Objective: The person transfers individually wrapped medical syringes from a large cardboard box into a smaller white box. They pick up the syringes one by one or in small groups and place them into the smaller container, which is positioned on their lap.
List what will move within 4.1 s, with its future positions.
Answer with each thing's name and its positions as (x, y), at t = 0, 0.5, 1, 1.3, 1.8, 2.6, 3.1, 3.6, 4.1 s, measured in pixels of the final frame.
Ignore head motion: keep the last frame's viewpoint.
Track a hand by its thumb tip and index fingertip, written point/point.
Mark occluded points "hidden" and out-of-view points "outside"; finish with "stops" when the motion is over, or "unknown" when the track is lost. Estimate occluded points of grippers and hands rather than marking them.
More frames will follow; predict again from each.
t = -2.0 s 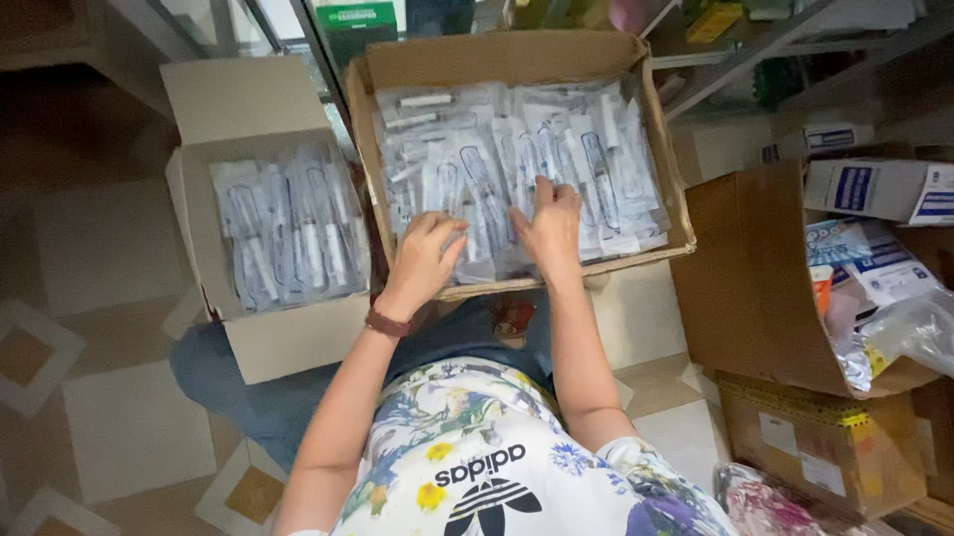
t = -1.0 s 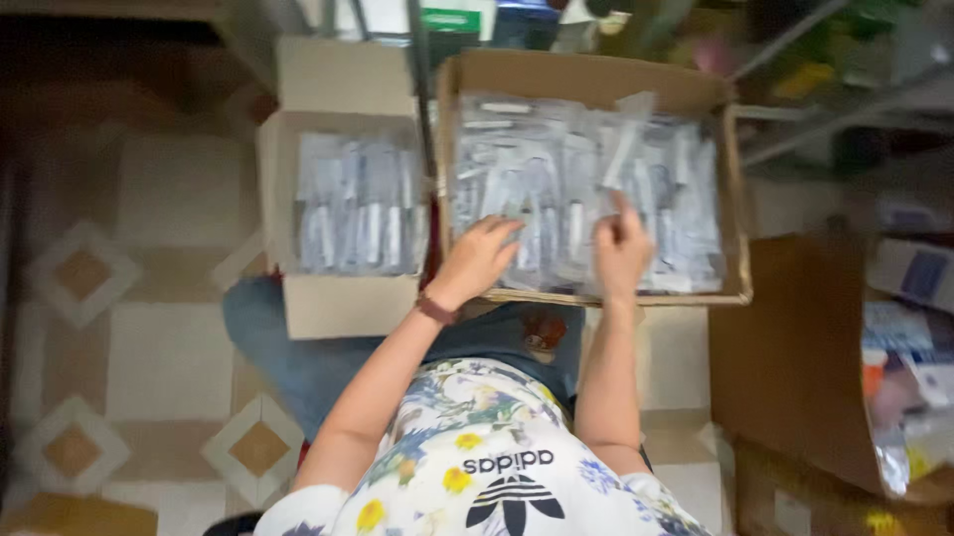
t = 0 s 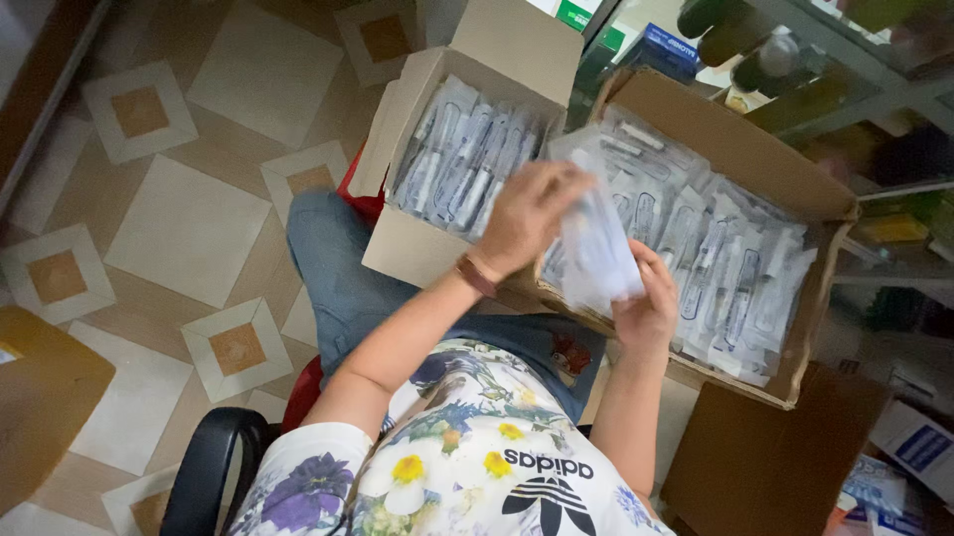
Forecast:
wrapped syringe: (596, 226) (460, 125) (520, 179) (520, 185) (525, 178) hidden hidden hidden hidden
wrapped syringe: hidden hidden hidden hidden hidden hidden (712, 253) (708, 255) (649, 234)
left hand: (583, 209)/(597, 179) (463, 135)/(473, 104) (507, 189)/(533, 181) (511, 176)/(543, 164) (513, 198)/(537, 173) (558, 180)/(567, 160) (609, 262)/(622, 249) (610, 264)/(620, 254) (613, 256)/(650, 230)
right hand: (642, 265)/(632, 241) (615, 254)/(609, 240) (611, 251)/(605, 241) (609, 253)/(603, 242) (604, 253)/(596, 240) (635, 256)/(639, 241) (646, 273)/(670, 273) (654, 283)/(673, 279) (653, 271)/(650, 243)

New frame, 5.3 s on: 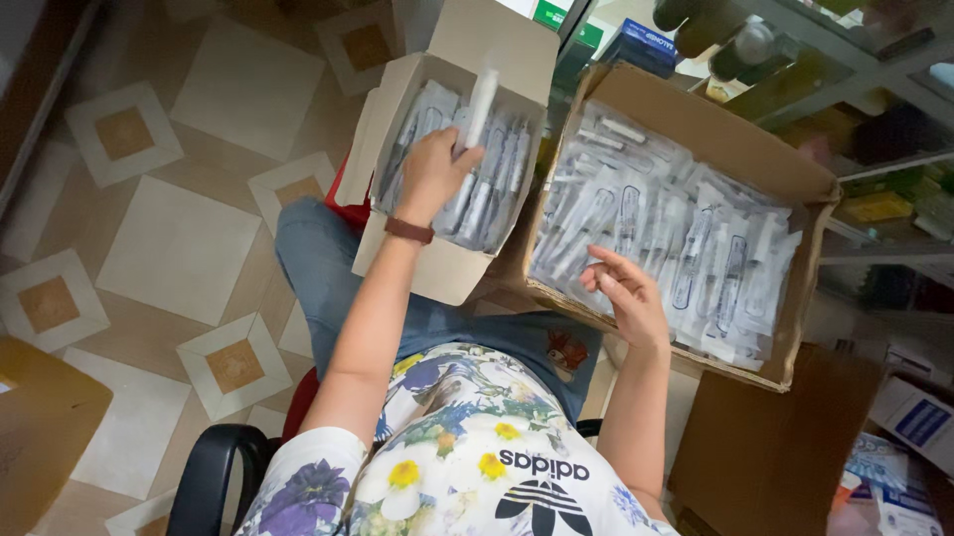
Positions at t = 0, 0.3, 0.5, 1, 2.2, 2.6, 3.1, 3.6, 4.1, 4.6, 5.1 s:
wrapped syringe: (477, 119) (476, 134) (476, 144) (484, 146) (485, 154) stops
wrapped syringe: hidden hidden hidden hidden (600, 223) (600, 223) (600, 223) (592, 223) (673, 227) (621, 183) (436, 116)
left hand: (483, 150)/(457, 150) (481, 166)/(459, 164) (477, 175)/(460, 170) (477, 175)/(474, 145) (469, 200)/(463, 156) (478, 192)/(482, 164) (564, 237)/(580, 222) (560, 238)/(575, 227) (594, 240)/(611, 209) (591, 233)/(595, 198) (441, 164)/(413, 103)
right hand: (602, 280)/(593, 252) (594, 281)/(587, 253) (590, 281)/(583, 253) (585, 283)/(579, 256) (583, 281)/(575, 257) (609, 260)/(613, 239) (593, 269)/(566, 243) (591, 257)/(576, 237) (632, 234)/(649, 215) (651, 240)/(638, 220) (623, 236)/(619, 218)

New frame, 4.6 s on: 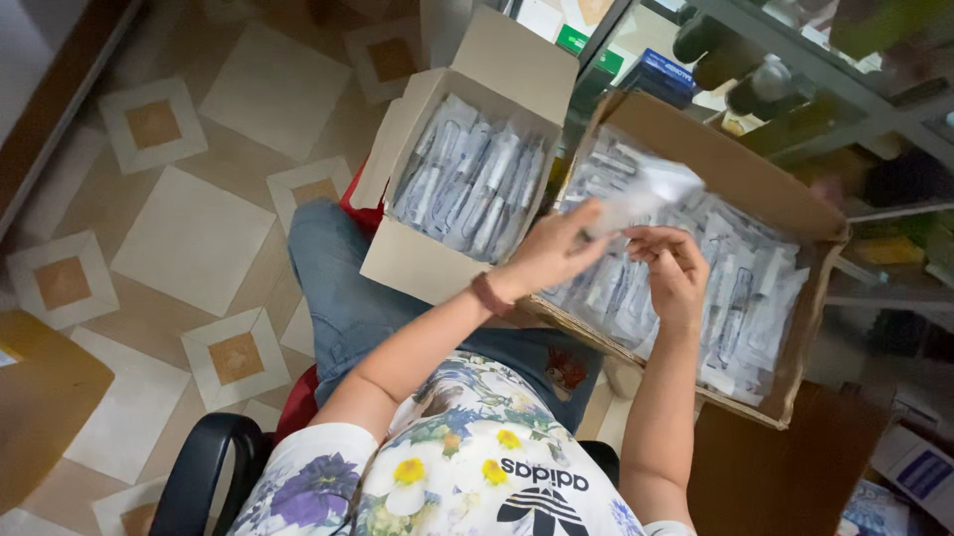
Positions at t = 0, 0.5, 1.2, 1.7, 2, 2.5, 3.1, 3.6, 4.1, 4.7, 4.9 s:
wrapped syringe: (641, 197) (464, 121) (479, 156) (481, 159) (469, 165) stops
wrapped syringe: hidden hidden hidden hidden hidden (603, 237) (618, 237) (616, 218) (590, 211) (482, 73) (448, 83)
left hand: (606, 244)/(613, 210) (464, 167)/(442, 107) (466, 190)/(476, 158) (469, 200)/(474, 169) (495, 197)/(511, 163) (572, 246)/(590, 231) (572, 246)/(589, 235) (594, 245)/(594, 220) (591, 236)/(587, 221) (475, 147)/(465, 126) (434, 141)/(424, 124)
right hand: (664, 256)/(652, 236) (637, 250)/(633, 233) (626, 249)/(622, 232) (644, 235)/(644, 227) (641, 237)/(643, 229) (570, 265)/(569, 239) (583, 260)/(595, 245) (616, 237)/(606, 224) (593, 244)/(596, 216) (572, 253)/(571, 224) (563, 256)/(564, 229)

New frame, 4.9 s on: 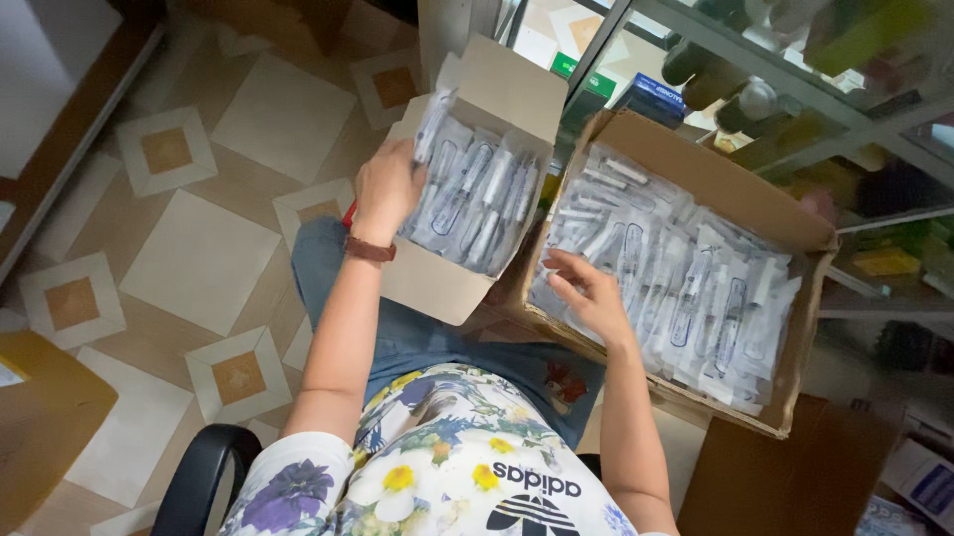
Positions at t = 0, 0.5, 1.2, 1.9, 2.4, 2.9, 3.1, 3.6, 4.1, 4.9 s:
wrapped syringe: (435, 113) (431, 147) (420, 146) (416, 173) (414, 177) (419, 171) hidden hidden hidden hidden
left hand: (422, 168)/(413, 153) (418, 177)/(417, 159) (438, 139)/(435, 133) (408, 209)/(401, 202) (419, 199)/(417, 202) (419, 196)/(417, 188) (461, 191)/(463, 163) (607, 272)/(620, 250) (605, 287)/(617, 266) (606, 266)/(604, 245)
right hand: (551, 280)/(551, 252) (545, 286)/(544, 259) (544, 283)/(545, 257) (544, 287)/(544, 262) (544, 289)/(544, 264) (549, 289)/(549, 267) (574, 283)/(577, 262) (639, 292)/(653, 277) (635, 290)/(645, 286) (632, 272)/(633, 268)

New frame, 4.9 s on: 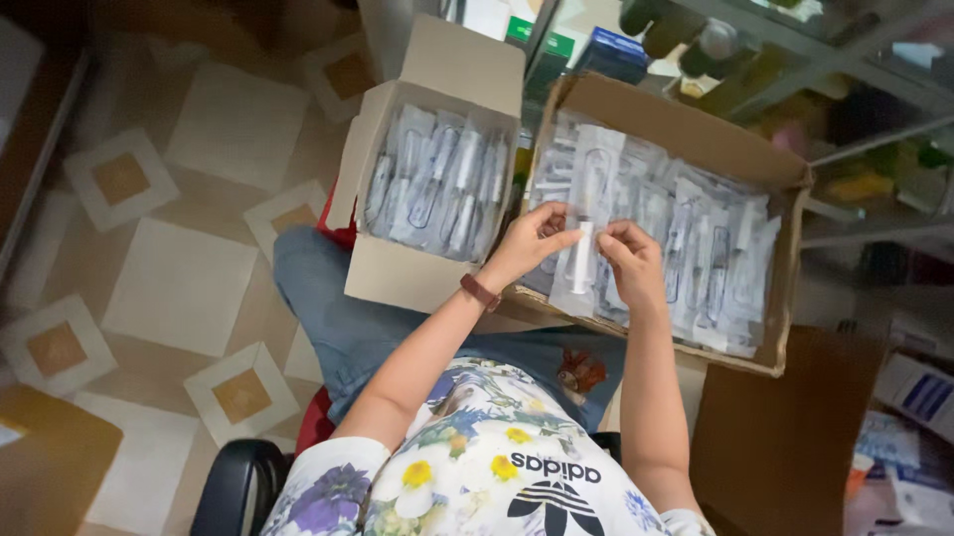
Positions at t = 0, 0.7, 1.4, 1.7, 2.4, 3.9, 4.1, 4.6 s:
wrapped syringe: (589, 220) (486, 89) (412, 146) (422, 149) (427, 157) (416, 157) stops
wrapped syringe: hidden hidden hidden hidden hidden (611, 227) (614, 202) (593, 192)
left hand: (578, 236)/(574, 215) (489, 162)/(480, 135) (415, 191)/(420, 156) (407, 200)/(416, 160) (439, 204)/(431, 187) (537, 253)/(546, 243) (534, 253)/(544, 243) (566, 263)/(559, 231)
right hand: (605, 238)/(606, 234) (576, 237)/(573, 234) (572, 243)/(570, 234) (571, 244)/(570, 237) (583, 241)/(582, 233) (589, 264)/(615, 221) (604, 248)/(631, 212) (584, 250)/(594, 231)

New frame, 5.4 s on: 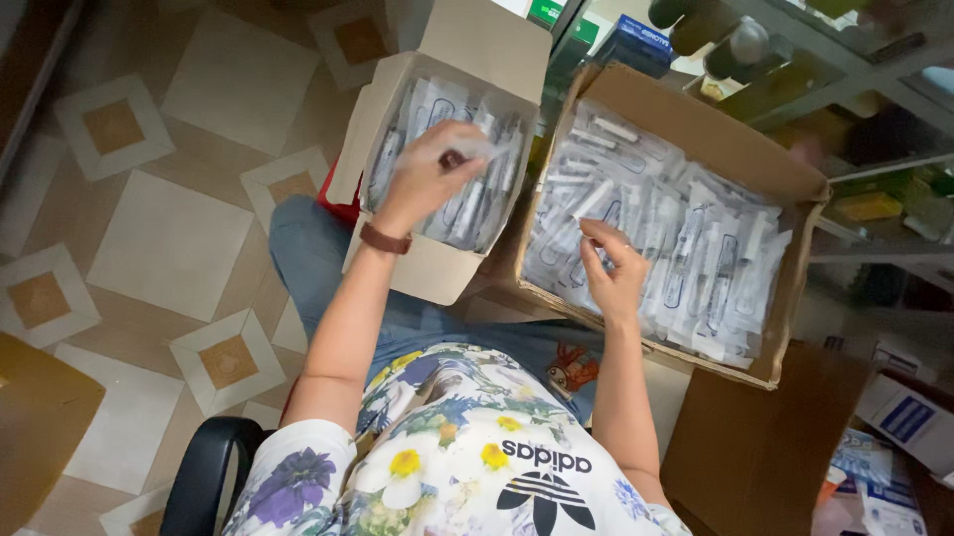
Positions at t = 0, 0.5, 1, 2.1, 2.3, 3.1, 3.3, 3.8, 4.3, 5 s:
wrapped syringe: (474, 147) (491, 119) (490, 140) (491, 137) (490, 154) (498, 163) (495, 163) hidden hidden hidden
left hand: (480, 160)/(473, 141) (496, 161)/(483, 135) (496, 179)/(482, 158) (489, 179)/(476, 148) (483, 203)/(477, 164) (481, 180)/(494, 147) (487, 180)/(504, 148) (578, 238)/(599, 215) (566, 239)/(593, 201) (567, 241)/(592, 208)
right hand: (586, 244)/(586, 227) (583, 243)/(582, 229) (580, 243)/(578, 230) (575, 244)/(574, 230) (573, 245)/(572, 232) (572, 249)/(570, 235) (570, 250)/(569, 236) (610, 248)/(612, 232) (597, 237)/(576, 207) (594, 235)/(583, 222)

